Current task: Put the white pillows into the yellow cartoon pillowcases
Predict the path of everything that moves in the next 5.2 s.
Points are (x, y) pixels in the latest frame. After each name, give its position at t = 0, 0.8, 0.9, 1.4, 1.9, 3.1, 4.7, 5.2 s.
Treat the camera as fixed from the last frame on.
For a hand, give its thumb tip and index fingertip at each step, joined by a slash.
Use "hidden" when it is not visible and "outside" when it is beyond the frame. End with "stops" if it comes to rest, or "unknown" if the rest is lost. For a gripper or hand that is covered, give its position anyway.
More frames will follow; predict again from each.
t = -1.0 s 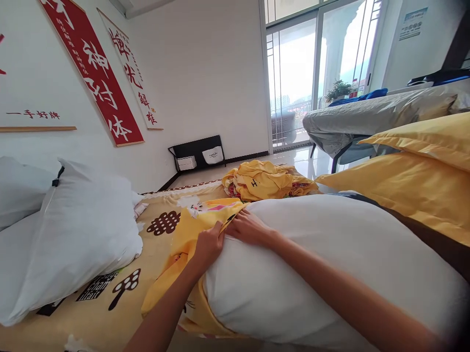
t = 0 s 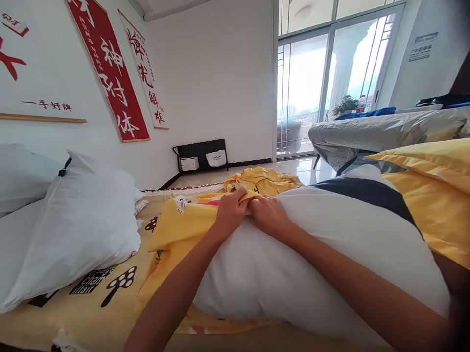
white pillow with navy side panel: (319, 249) (322, 234) (326, 236) (323, 242) (327, 242) (328, 249) (321, 244) (325, 253)
yellow cartoon rabbit pillowcase: (180, 240) (200, 221) (200, 221) (205, 229) (210, 226) (204, 243) (206, 230) (216, 246)
right hand: (252, 211)/(249, 212) (278, 200)/(265, 198) (280, 202)/(268, 202) (282, 216)/(271, 220) (279, 228)/(268, 233) (221, 206)/(230, 213) (253, 194)/(261, 199) (259, 224)/(278, 228)

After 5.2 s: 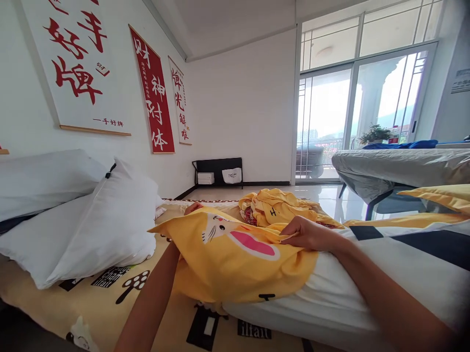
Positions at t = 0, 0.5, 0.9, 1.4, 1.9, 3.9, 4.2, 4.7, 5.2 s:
white pillow with navy side panel: (349, 284) (345, 273) (346, 277) (347, 278) (345, 273) (336, 279) (336, 282) (332, 291) (343, 293)
yellow cartoon rabbit pillowcase: (235, 259) (231, 237) (226, 240) (223, 243) (233, 242) (233, 258) (236, 264) (233, 266) (237, 263)
right hand: (278, 243)/(297, 251) (280, 207)/(283, 215) (278, 211)/(282, 219) (271, 217)/(275, 223) (279, 211)/(284, 218) (207, 235)/(199, 240) (215, 245)/(212, 255) (213, 236)/(212, 232) (229, 239)/(221, 243)

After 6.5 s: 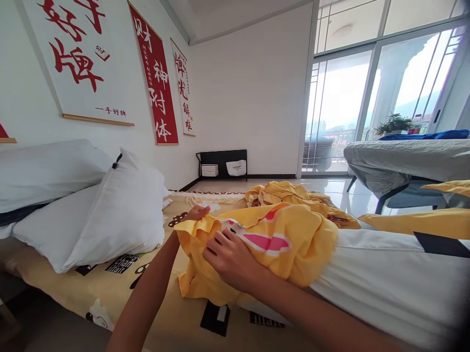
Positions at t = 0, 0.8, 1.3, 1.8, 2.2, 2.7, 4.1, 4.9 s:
white pillow with navy side panel: (360, 284) (351, 276) (350, 274) (347, 273) (340, 271) (338, 272) (374, 280) (377, 284)
yellow cartoon rabbit pillowcase: (253, 249) (247, 247) (242, 247) (240, 246) (239, 247) (239, 245) (243, 257) (248, 261)
right hand: (210, 250)/(212, 258) (230, 240)/(233, 240) (248, 246)/(249, 251) (246, 251)/(256, 247) (231, 211)/(234, 215) (256, 207)/(261, 217) (268, 211)/(271, 218) (247, 220)/(259, 223)

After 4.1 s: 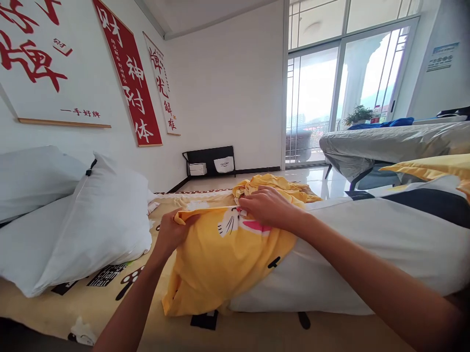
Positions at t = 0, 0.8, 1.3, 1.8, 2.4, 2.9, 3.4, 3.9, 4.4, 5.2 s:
white pillow with navy side panel: (334, 256) (336, 259) (335, 255) (327, 255) (327, 252) (313, 262) (299, 260) (287, 252) (288, 250) (295, 253)
yellow cartoon rabbit pillowcase: (224, 252) (228, 255) (227, 236) (214, 244) (204, 232) (198, 241) (197, 234) (192, 231) (189, 246) (195, 244)
left hand: (200, 215)/(192, 220) (193, 220)/(182, 224) (186, 192)/(186, 196) (167, 206)/(166, 201) (141, 196)/(139, 201) (142, 205)/(139, 206) unknown
right hand: (246, 205)/(249, 211) (226, 216)/(238, 218) (229, 190)/(244, 191) (267, 192)/(277, 197) (286, 198)/(288, 202) (303, 207)/(307, 206) (295, 195)/(298, 200) (259, 209)/(262, 202) (249, 262)/(245, 235) (233, 254)/(234, 257)

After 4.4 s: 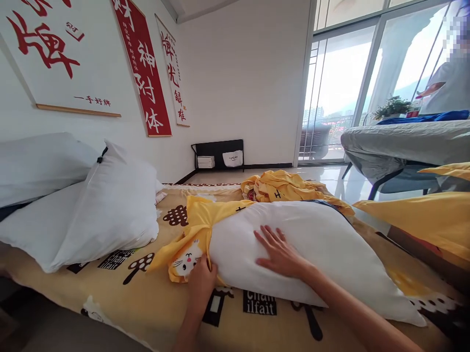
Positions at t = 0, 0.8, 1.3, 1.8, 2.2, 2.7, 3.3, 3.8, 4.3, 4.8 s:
white pillow with navy side panel: (301, 254) (310, 259) (308, 263) (309, 264) (306, 266) (302, 270) (306, 267) (304, 266) (302, 269) (306, 271)
yellow cartoon rabbit pillowcase: (195, 240) (201, 239) (198, 251) (197, 251) (196, 252) (188, 260) (189, 253) (192, 256) (194, 255) (194, 250)
left hand: (211, 263)/(210, 262) (243, 247)/(242, 262) (202, 283)/(200, 282) (208, 283)/(206, 298) (235, 287)/(233, 303) (214, 294)/(207, 285) (224, 258)/(226, 269) (196, 287)/(197, 295) (173, 263)/(171, 266) (179, 249)/(178, 247)
right hand: (257, 262)/(254, 234) (240, 253)/(241, 256) (244, 266)/(225, 253) (243, 260)/(225, 246) (231, 262)/(223, 255) (234, 280)/(221, 269) (232, 280)/(232, 281) (235, 283)/(225, 277) (218, 274)/(221, 274) (215, 256)/(223, 259)

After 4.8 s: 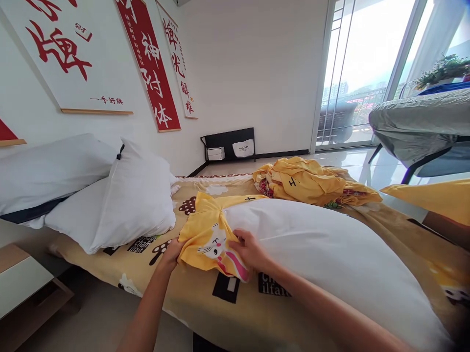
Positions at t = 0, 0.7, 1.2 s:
white pillow with navy side panel: (323, 256) (332, 259) (336, 261)
left hand: (195, 236)/(195, 234) (188, 220)/(186, 225) (188, 214)/(189, 218)
right hand: (229, 241)/(237, 245) (256, 272)/(265, 269) (209, 259)/(211, 261)

